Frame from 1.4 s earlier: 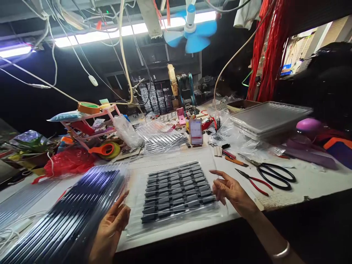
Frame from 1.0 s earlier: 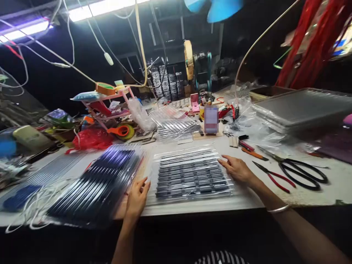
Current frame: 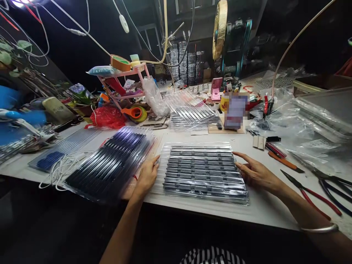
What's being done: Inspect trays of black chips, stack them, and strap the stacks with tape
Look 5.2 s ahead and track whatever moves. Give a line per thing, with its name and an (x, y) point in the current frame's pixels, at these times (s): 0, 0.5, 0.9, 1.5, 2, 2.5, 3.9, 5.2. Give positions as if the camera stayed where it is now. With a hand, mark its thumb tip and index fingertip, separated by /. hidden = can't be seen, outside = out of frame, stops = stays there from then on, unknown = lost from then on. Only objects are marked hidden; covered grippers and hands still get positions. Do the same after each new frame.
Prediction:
clear ribbed plastic chip tray: (202, 175) (202, 175) (202, 175) (202, 175) (202, 175) (202, 175) (202, 175) (201, 195)
clear ribbed plastic chip tray: (201, 170) (202, 170) (201, 169) (200, 169) (199, 171) (198, 169) (196, 170) (200, 186)
left hand: (159, 163)/(161, 155) (160, 163)/(162, 157) (158, 163)/(157, 157) (159, 163)/(160, 156) (157, 165)/(156, 156) (160, 171)/(161, 162) (213, 165)/(202, 149) unknown
right hand: (235, 162)/(231, 153) (238, 165)/(234, 154) (239, 162)/(235, 154) (238, 165)/(236, 156) (234, 166)/(236, 151) (238, 165)/(241, 153) (213, 159)/(214, 146) (278, 189)/(259, 176)

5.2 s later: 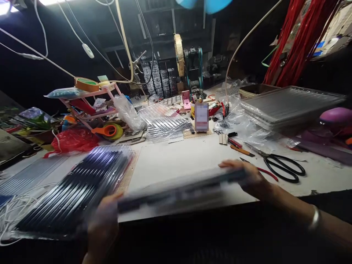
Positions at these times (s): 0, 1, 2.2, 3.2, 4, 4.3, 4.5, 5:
clear ribbed plastic chip tray: (176, 195) (174, 180) (229, 141) (195, 150) (173, 176) (175, 182) stops
right hand: (231, 173)/(220, 166) (207, 170)/(209, 163) (252, 164)/(245, 157) (234, 158)/(232, 144) (217, 181)/(213, 169) (219, 186)/(217, 172) (217, 182)/(216, 170) (189, 186)/(190, 165)

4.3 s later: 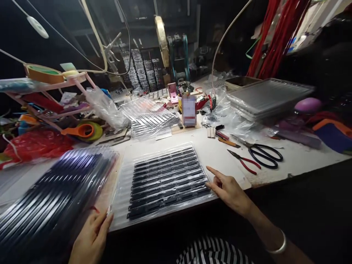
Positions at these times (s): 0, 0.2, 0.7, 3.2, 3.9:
clear ribbed plastic chip tray: (162, 183) (162, 185) (162, 184) (171, 189) (172, 165)
clear ribbed plastic chip tray: (164, 187) (164, 187) (164, 187) (171, 194) (169, 171)
left hand: (111, 215)/(113, 211) (108, 209)/(110, 211) (125, 184)/(125, 181) (126, 209)/(130, 194) (103, 191)/(111, 189)
right hand: (207, 182)/(205, 167) (206, 177)/(204, 165) (178, 185)/(178, 163) (211, 179)/(201, 169) (212, 147)/(213, 152)

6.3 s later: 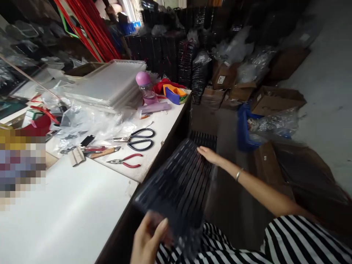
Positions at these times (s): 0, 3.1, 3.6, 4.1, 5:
clear plastic cover tray: hidden outside (88, 263) (85, 261) hidden
right hand: (194, 150)/(195, 152) outside (55, 262)/(57, 232) outside (60, 250)/(60, 230)

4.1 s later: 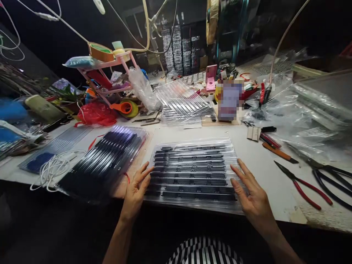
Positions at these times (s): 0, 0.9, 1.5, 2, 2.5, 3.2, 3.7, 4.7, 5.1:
clear tray of black chips: (191, 176) (191, 175) (199, 199) (200, 213) (203, 208) (203, 188) (201, 188) (203, 184) (196, 178)
clear plastic cover tray: (191, 172) (97, 158) (102, 158) stops
left hand: (149, 175)/(152, 166) (73, 184)/(58, 181) (140, 204)/(143, 197) (146, 197)/(148, 191) unknown
right hand: (232, 181)/(229, 165) (242, 181)/(240, 167) (268, 209)/(263, 191) (268, 196)/(253, 185) (291, 174)/(255, 151) (256, 176)/(245, 162) (255, 180)/(243, 157) (258, 168)/(236, 162) (251, 170)/(238, 160)

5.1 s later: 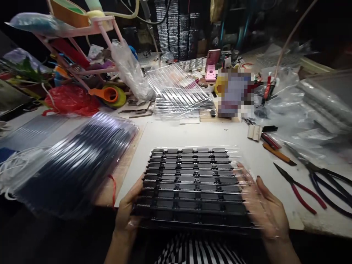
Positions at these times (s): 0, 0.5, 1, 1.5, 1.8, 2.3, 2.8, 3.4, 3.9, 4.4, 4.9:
clear tray of black chips: (195, 185) (196, 183) (199, 187) (201, 184) (198, 180) (197, 177) (202, 181) (199, 179) (199, 172) (202, 176) (198, 177)
left hand: (145, 182)/(150, 166) (150, 183)/(150, 165) (151, 184)/(151, 164) (152, 182)/(154, 164) (145, 182)/(150, 168) (150, 182)/(149, 164) (151, 184)/(153, 166) (152, 183)/(152, 165) (152, 179)/(152, 163) (154, 188)/(153, 168) (150, 186)/(152, 169)
right hand: (255, 176)/(241, 164) (257, 176)/(245, 162) (259, 179)/(247, 166) (259, 182)/(238, 169) (257, 179)/(239, 166) (257, 178)/(241, 164) (261, 181)/(241, 169) (256, 180)/(236, 170) (260, 176)/(237, 166) (260, 180)/(244, 167) (257, 181)/(239, 170)

